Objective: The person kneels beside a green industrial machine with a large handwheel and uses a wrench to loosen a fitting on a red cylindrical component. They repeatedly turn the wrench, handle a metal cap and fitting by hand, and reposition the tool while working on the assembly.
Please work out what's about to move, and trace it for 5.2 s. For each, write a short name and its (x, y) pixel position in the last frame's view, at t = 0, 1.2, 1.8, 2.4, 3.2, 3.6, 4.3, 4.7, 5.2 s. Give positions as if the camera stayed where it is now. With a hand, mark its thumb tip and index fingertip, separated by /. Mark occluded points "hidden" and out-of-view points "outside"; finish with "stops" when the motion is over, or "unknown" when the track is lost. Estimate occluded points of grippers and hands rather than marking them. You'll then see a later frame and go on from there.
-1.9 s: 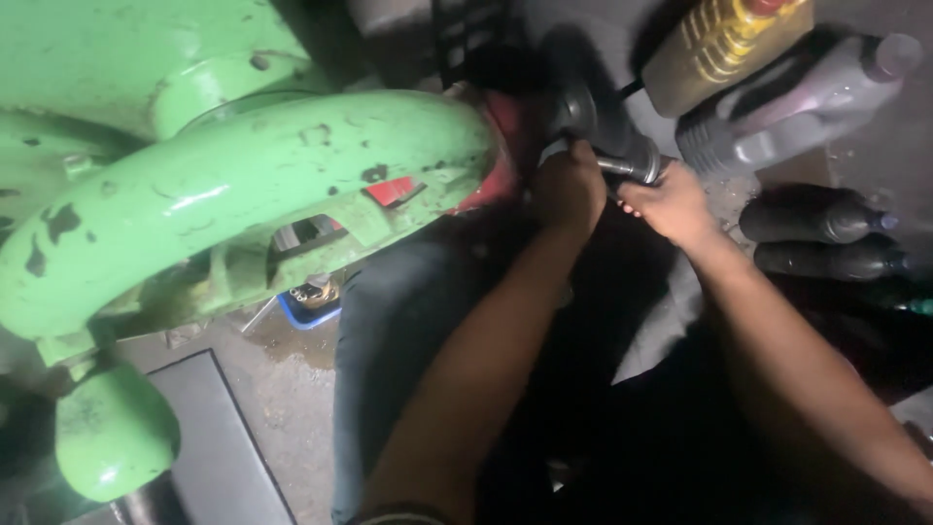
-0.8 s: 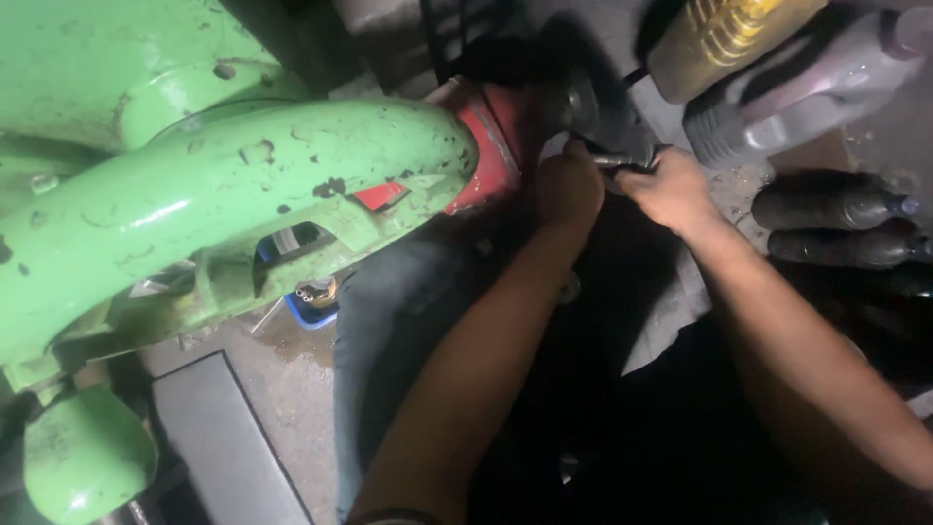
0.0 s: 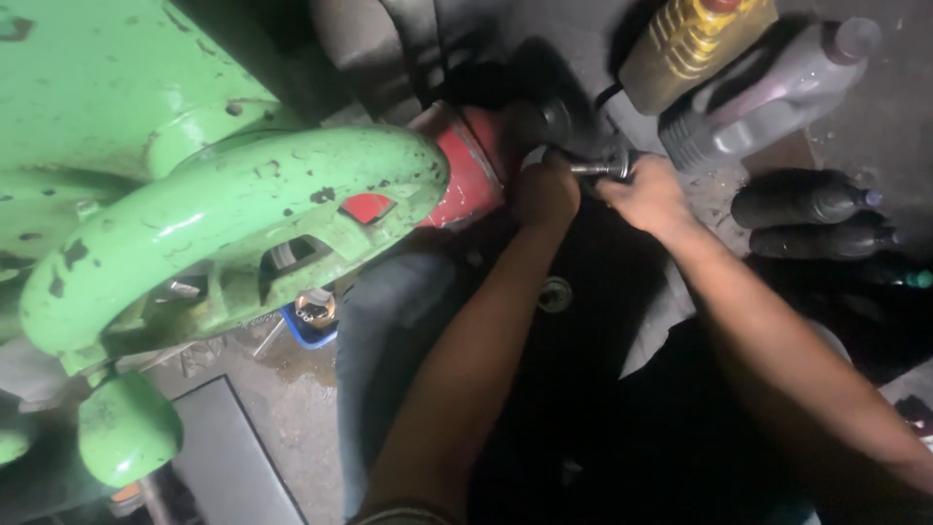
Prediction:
metal shaft with round disc end: (602, 169) (609, 174) (618, 138) (583, 161) (596, 158) (586, 168) (592, 177) (592, 169) (576, 173)
left hand: (561, 166)/(554, 170) (580, 180)/(577, 186) (582, 155)/(565, 141) (541, 158)/(531, 151) (564, 160)/(549, 157) (558, 177)/(545, 172) (560, 175)/(536, 156) (549, 173)/(543, 160) (543, 160)/(536, 145)
right hand: (602, 186)/(614, 189) (606, 191)/(606, 188) (618, 160)/(610, 151) (584, 178)/(587, 189) (592, 181)/(596, 185) (590, 188)/(595, 196) (590, 191)/(592, 188) (593, 190)/(600, 197) (582, 187)/(586, 201)

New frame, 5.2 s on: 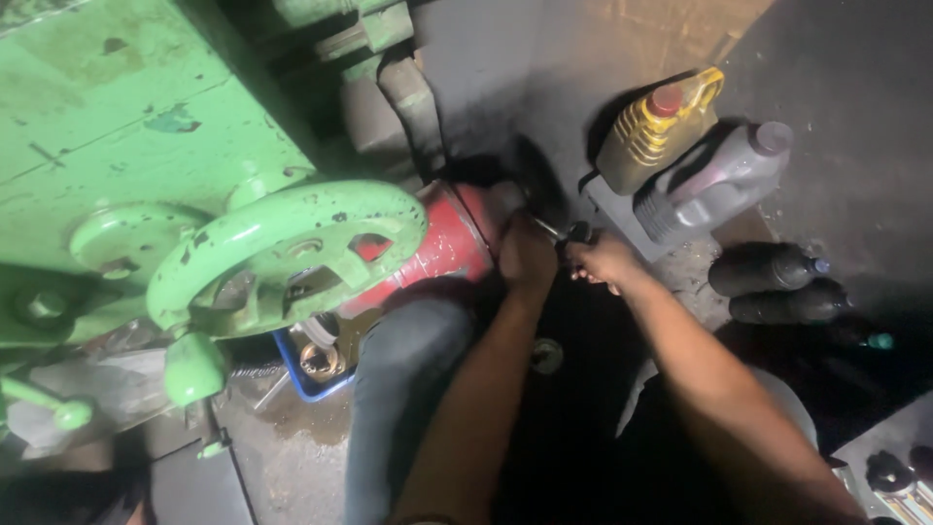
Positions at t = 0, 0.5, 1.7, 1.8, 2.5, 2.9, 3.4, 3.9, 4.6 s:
metal shaft with round disc end: (563, 238) (569, 242) (587, 227) (588, 223) (593, 213) (582, 214) (592, 230) (583, 240) (569, 253)
left hand: (534, 227)/(527, 214) (546, 238)/(537, 224) (561, 250)/(547, 240) (560, 255)/(548, 253) (571, 252)/(551, 235) (536, 223)/(536, 218) (563, 220)/(558, 224) (550, 224)/(534, 228) (546, 256)/(539, 249)
right hand: (568, 249)/(573, 261) (577, 255)/(582, 268) (594, 240)/(609, 245) (593, 238)/(609, 244) (610, 223)/(625, 206) (591, 232)/(603, 211) (609, 232)/(627, 252) (593, 243)/(611, 250) (585, 253)/(593, 269)

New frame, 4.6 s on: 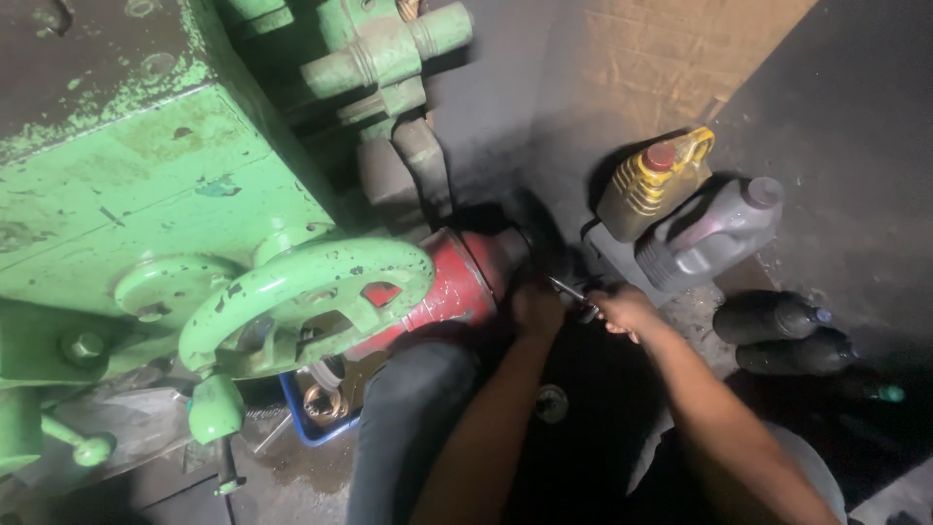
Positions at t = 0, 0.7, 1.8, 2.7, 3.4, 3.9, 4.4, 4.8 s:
metal shaft with round disc end: (574, 293) (584, 279) (576, 283) (578, 278) (582, 279) (581, 277) (580, 249) (713, 280)
left hand: (552, 296)/(545, 289) (557, 305)/(546, 301) (571, 298)/(554, 293) (581, 293)/(557, 285) (577, 284)/(555, 286) (571, 289)/(556, 290) (570, 262)/(562, 266) (716, 291)/(713, 238)
right hand: (589, 294)/(598, 309) (591, 289)/(611, 284) (580, 300)/(588, 294) (587, 295)/(603, 285) (584, 284)/(604, 277) (591, 299)/(601, 284) (615, 260)/(622, 266) (835, 263)/(752, 219)

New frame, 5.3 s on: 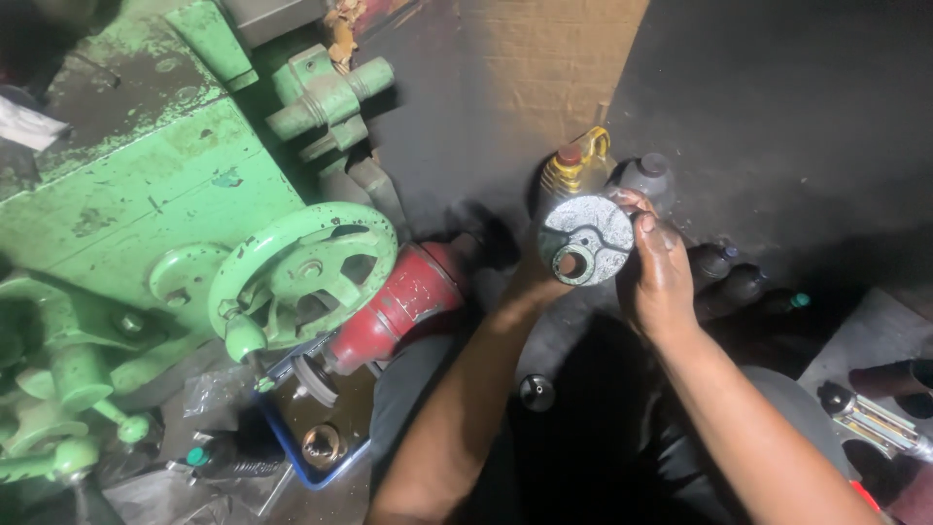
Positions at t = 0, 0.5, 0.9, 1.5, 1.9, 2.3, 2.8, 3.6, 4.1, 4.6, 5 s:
metal shaft with round disc end: (586, 241) (581, 240) (584, 216) (534, 284) (529, 276) (531, 272) (529, 271) (538, 282) (548, 266) (539, 285) (550, 265)
left hand: (611, 252)/(602, 220) (611, 246)/(605, 220) (594, 225)/(587, 216) (530, 291)/(514, 294) (526, 293)/(511, 295) (526, 282)/(513, 289) (526, 279)/(512, 285) (516, 291)/(510, 288) (539, 277)/(538, 279) (517, 289)/(511, 287) (529, 273)/(530, 281)
right hand: (649, 218)/(612, 201) (640, 218)/(608, 202) (625, 213)/(604, 198) (537, 279)/(549, 281) (536, 291)/(549, 276) (531, 274)/(550, 258) (528, 271)/(544, 263) (537, 292)/(544, 298) (551, 277)/(549, 276) (537, 295)/(546, 302) (556, 279)/(559, 280)

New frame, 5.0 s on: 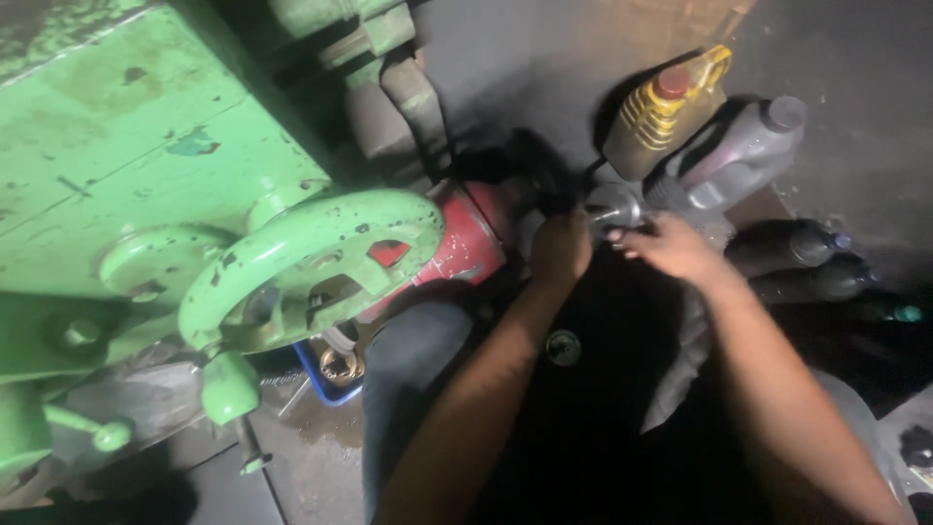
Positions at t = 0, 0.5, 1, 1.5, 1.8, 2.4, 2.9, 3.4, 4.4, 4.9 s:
metal shaft with round disc end: (612, 213) (600, 229) (610, 191) (600, 222) (597, 232) (605, 215) (612, 216) (607, 214) (601, 223) (606, 203)
left hand: (583, 218)/(581, 227) (559, 225)/(556, 225) (582, 202)/(564, 195) (564, 223)/(560, 218) (562, 230)/(554, 226) (576, 219)/(555, 184) (584, 212)/(580, 223) (587, 231)/(579, 238) (568, 228)/(552, 215) (573, 201)/(568, 197)
right hand: (618, 235)/(620, 234) (599, 247)/(601, 248) (613, 218)/(605, 204) (599, 241)/(596, 238) (594, 250)/(593, 251) (601, 238)/(601, 220) (606, 239)/(606, 234) (621, 233)/(622, 228) (604, 245)/(604, 244) (606, 219)/(610, 220)

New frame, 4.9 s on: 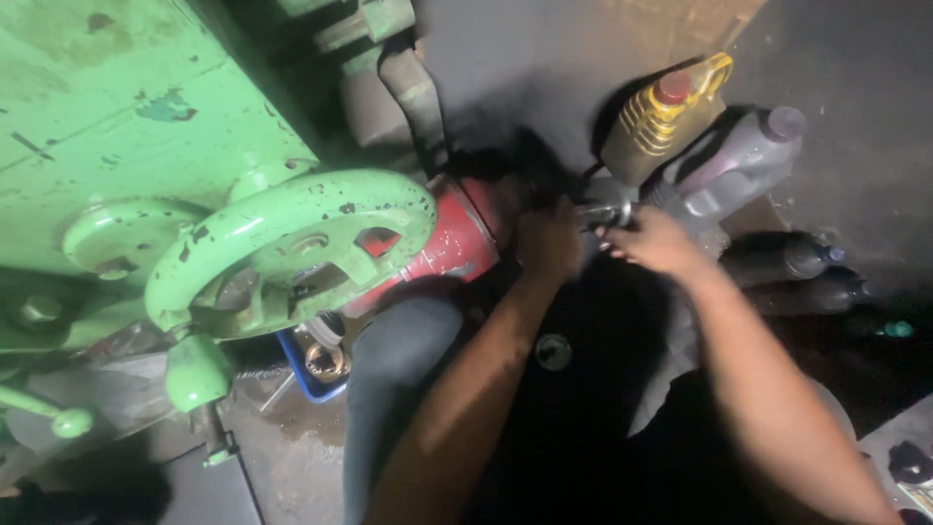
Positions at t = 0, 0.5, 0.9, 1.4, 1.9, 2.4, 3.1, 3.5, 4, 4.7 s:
metal shaft with round disc end: (605, 213) (609, 228) (601, 228) (589, 242) (599, 232) (595, 244) (619, 199) (596, 234) (605, 221) (618, 233)
left hand: (573, 210)/(567, 206) (575, 229)/(571, 230) (568, 225)/(562, 226) (563, 245)/(553, 242) (559, 239)/(554, 236) (558, 240)/(555, 236) (588, 196)/(583, 193) (564, 235)/(556, 227) (571, 222)/(562, 216) (571, 218)/(572, 245)
right hand: (605, 229)/(609, 230) (611, 244)/(615, 253) (596, 243)/(603, 237) (596, 252)/(597, 246) (601, 247)/(603, 246) (591, 261)/(594, 262) (628, 223)/(621, 218) (598, 246)/(600, 259) (603, 240)/(604, 235) (614, 250)/(617, 257)

